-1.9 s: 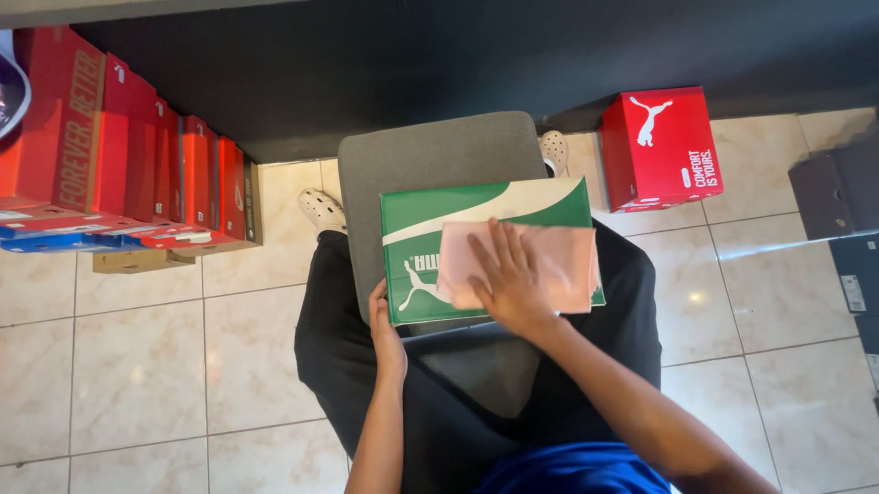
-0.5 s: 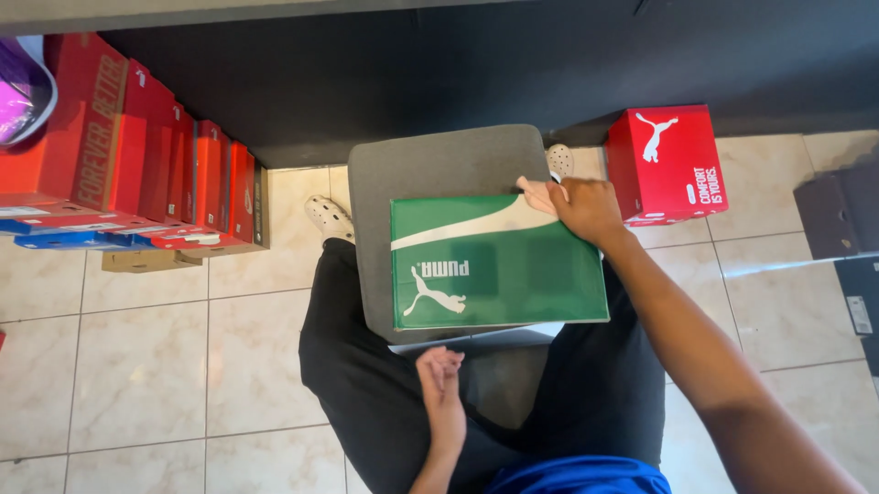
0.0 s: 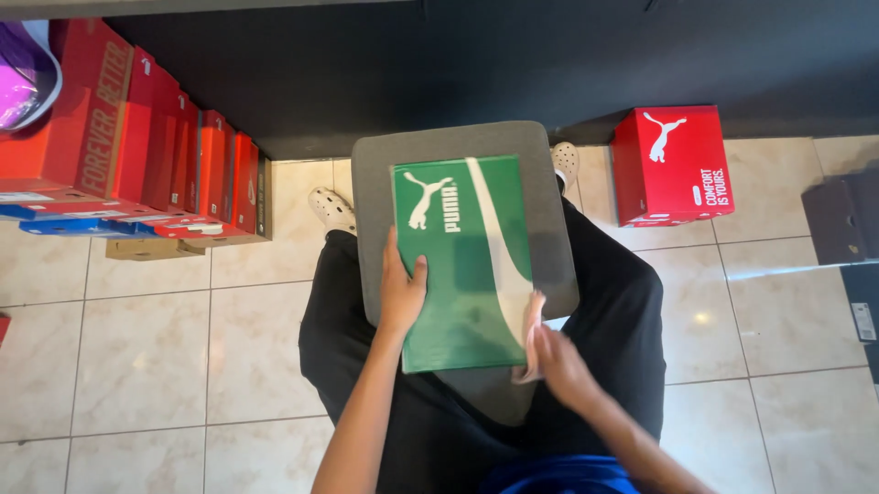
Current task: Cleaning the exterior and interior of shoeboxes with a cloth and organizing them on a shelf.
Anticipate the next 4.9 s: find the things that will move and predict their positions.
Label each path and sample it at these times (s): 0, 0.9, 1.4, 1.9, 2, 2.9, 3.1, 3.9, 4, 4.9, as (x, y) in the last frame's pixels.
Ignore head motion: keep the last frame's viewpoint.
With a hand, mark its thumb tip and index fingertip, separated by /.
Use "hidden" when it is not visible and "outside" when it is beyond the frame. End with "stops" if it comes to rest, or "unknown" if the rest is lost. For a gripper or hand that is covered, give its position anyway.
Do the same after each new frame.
green Puma shoebox: (463, 263) (462, 267) (465, 267) (468, 268) (468, 268) (456, 229) (450, 209) (452, 276) stops
pink cloth: (532, 336) (536, 301) (516, 194) (537, 355) (538, 328) (528, 362) (570, 338) (551, 280) (543, 230) (548, 230)
left hand: (424, 262)/(394, 230) (420, 273)/(388, 244) (420, 268)/(390, 235) (425, 267)/(397, 234) (426, 266)/(396, 233) (425, 192)/(434, 152) (458, 166)/(460, 136) (481, 222)/(472, 214) (479, 221)/(470, 216) (360, 276)/(349, 263)
right hand: (534, 332)/(529, 342) (522, 284)/(528, 282) (500, 165)/(501, 169) (519, 331)/(525, 322) (516, 292)/(519, 289) (551, 351)/(527, 355) (599, 338)/(579, 330) (537, 240)/(538, 236) (524, 200)/(521, 197) (526, 191)/(516, 194)

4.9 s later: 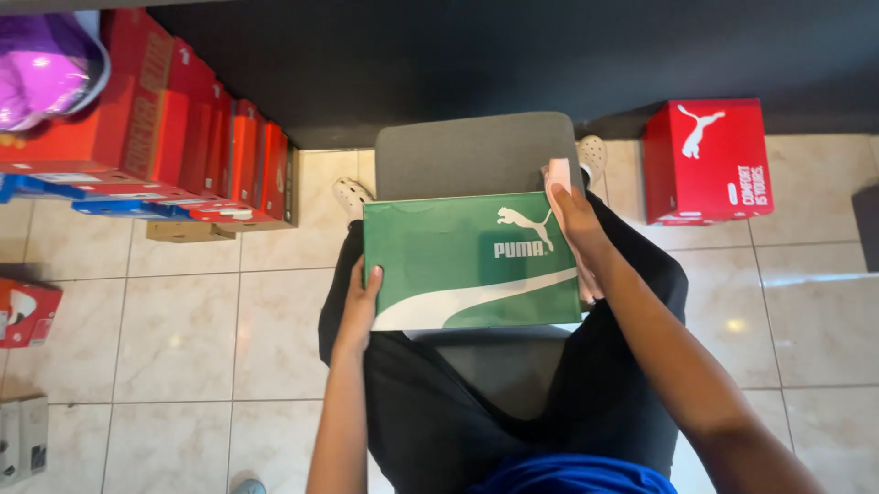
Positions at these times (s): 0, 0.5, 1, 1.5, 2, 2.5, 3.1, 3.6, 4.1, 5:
pink cloth: (569, 222) (576, 314) (573, 275) (568, 231) (579, 321) (571, 251) (571, 223) (579, 321) (555, 189) (558, 270)
left hand: (378, 262)/(368, 250) (379, 261)/(369, 246) (376, 261)/(367, 246) (379, 263)/(368, 248) (381, 263)/(370, 248) (380, 263)/(368, 248) (381, 263)/(371, 247) (383, 263)/(372, 247) (450, 365)/(439, 339) (426, 249)/(411, 229)
right hand: (547, 182)/(537, 185) (562, 276)/(562, 264) (555, 224)/(562, 226) (553, 187)/(546, 190) (574, 276)/(566, 279) (549, 212)/(553, 215) (523, 180)/(534, 171) (565, 269)/(564, 254) (554, 153)/(537, 171) (571, 233)/(550, 241)

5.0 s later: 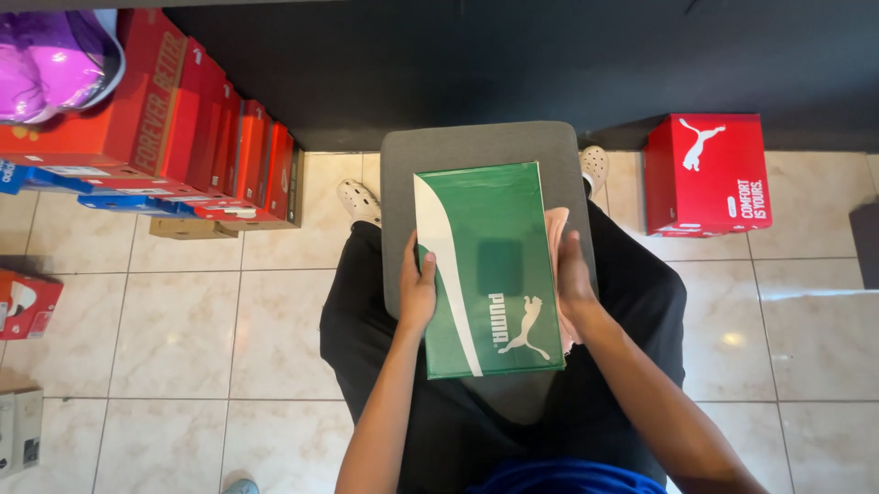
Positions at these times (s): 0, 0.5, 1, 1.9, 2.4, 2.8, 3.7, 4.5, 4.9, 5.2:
pink cloth: (559, 274) (561, 347) (560, 285) (556, 279) (558, 311) (531, 198) (543, 247) (561, 351) (571, 407) (626, 283)
right hand: (572, 238)/(551, 245) (553, 342)/(563, 343) (570, 244)/(561, 244) (542, 251)/(546, 234) (540, 261)/(552, 247) (515, 157)/(521, 155) (538, 214)/(532, 205) (538, 311)/(545, 287) (577, 371)/(563, 356) (655, 258)/(629, 266)

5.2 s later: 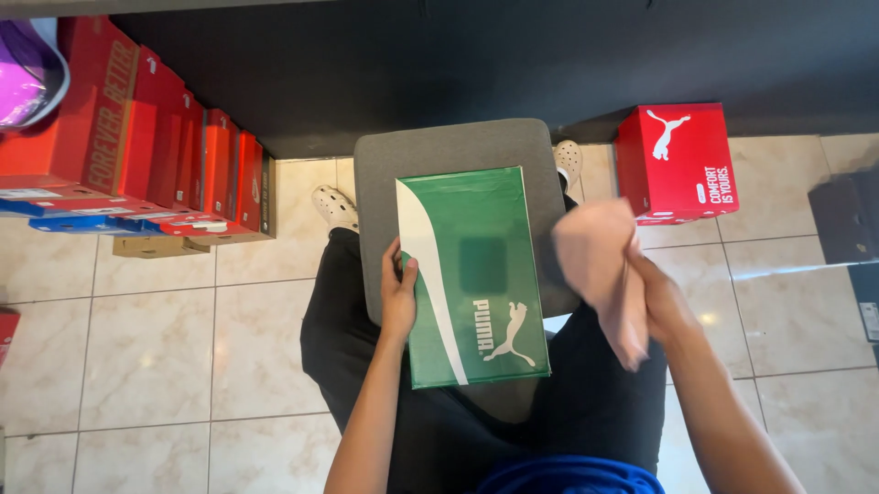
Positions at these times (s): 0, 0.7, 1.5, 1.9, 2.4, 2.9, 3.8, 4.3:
green Puma shoebox: (471, 276) (472, 267) (471, 270) (474, 264) (451, 245) (450, 237) (460, 256) (464, 308)
pink cloth: (604, 272) (531, 209) (547, 336) (530, 197) (548, 301) (547, 207) (657, 271) (502, 316)
left hand: (413, 258)/(398, 238) (412, 257)/(396, 239) (414, 257)/(400, 239) (421, 242)/(402, 227) (454, 192)/(463, 171) (467, 185)/(472, 178) (486, 301)/(474, 269) (496, 443)/(504, 441)
right hand: (631, 246)/(606, 255) (519, 196)/(512, 184) (542, 307)/(538, 284) (529, 173)/(518, 169) (571, 272)/(557, 269) (538, 158)/(529, 166) (686, 258)/(653, 253) (472, 359)/(434, 332)

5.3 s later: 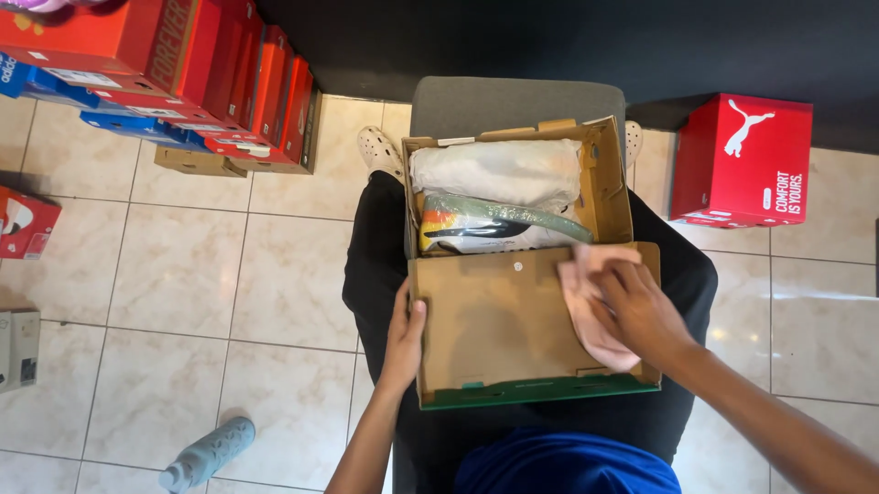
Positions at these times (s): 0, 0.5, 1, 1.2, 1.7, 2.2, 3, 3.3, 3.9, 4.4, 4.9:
green Puma shoebox: (525, 258) (534, 190) (534, 175) stops
pink cloth: (599, 305) (459, 237) (449, 238) (467, 281) (583, 281) (454, 284) (446, 262) (470, 227) (622, 259) (525, 298) (519, 301)
left hand: (425, 296)/(413, 270) (423, 218)/(423, 197) (426, 212)/(427, 190) (428, 211)/(426, 190) (427, 213)/(427, 192) (423, 216)/(423, 194) (422, 216)/(433, 194) (416, 217)/(427, 194) (420, 220)/(432, 201) (423, 219)/(433, 203) (418, 225)/(434, 207)
right hand: (590, 302)/(595, 280) (440, 238)/(429, 203) (438, 233)/(436, 217) (471, 289)/(465, 274) (575, 276)/(579, 268) (443, 282)/(438, 274) (442, 265)/(438, 243) (467, 226)/(460, 192) (631, 271)/(628, 252) (533, 305)/(526, 286) (525, 303)/(501, 285)

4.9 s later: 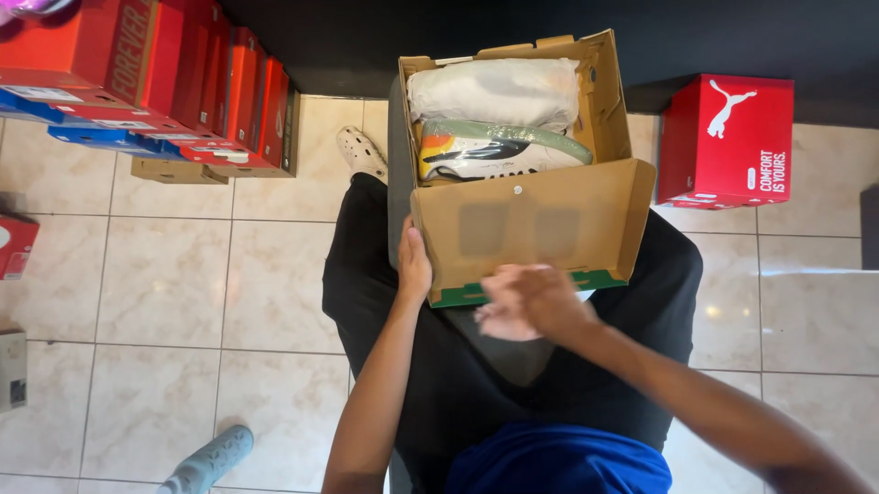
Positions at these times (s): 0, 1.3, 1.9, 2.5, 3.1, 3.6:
pink cloth: (508, 302) (466, 244) (629, 257) (459, 308) (538, 217) (831, 225)
left hand: (403, 230)/(419, 210) (403, 229)/(417, 209) (410, 227)/(420, 212) (402, 229)/(413, 213) (393, 229)/(408, 212) (414, 219)/(372, 175)
right hand: (514, 304)/(489, 287) (461, 257)/(445, 237) (621, 272)/(617, 249) (463, 303)/(451, 288) (526, 197)/(524, 176) outside

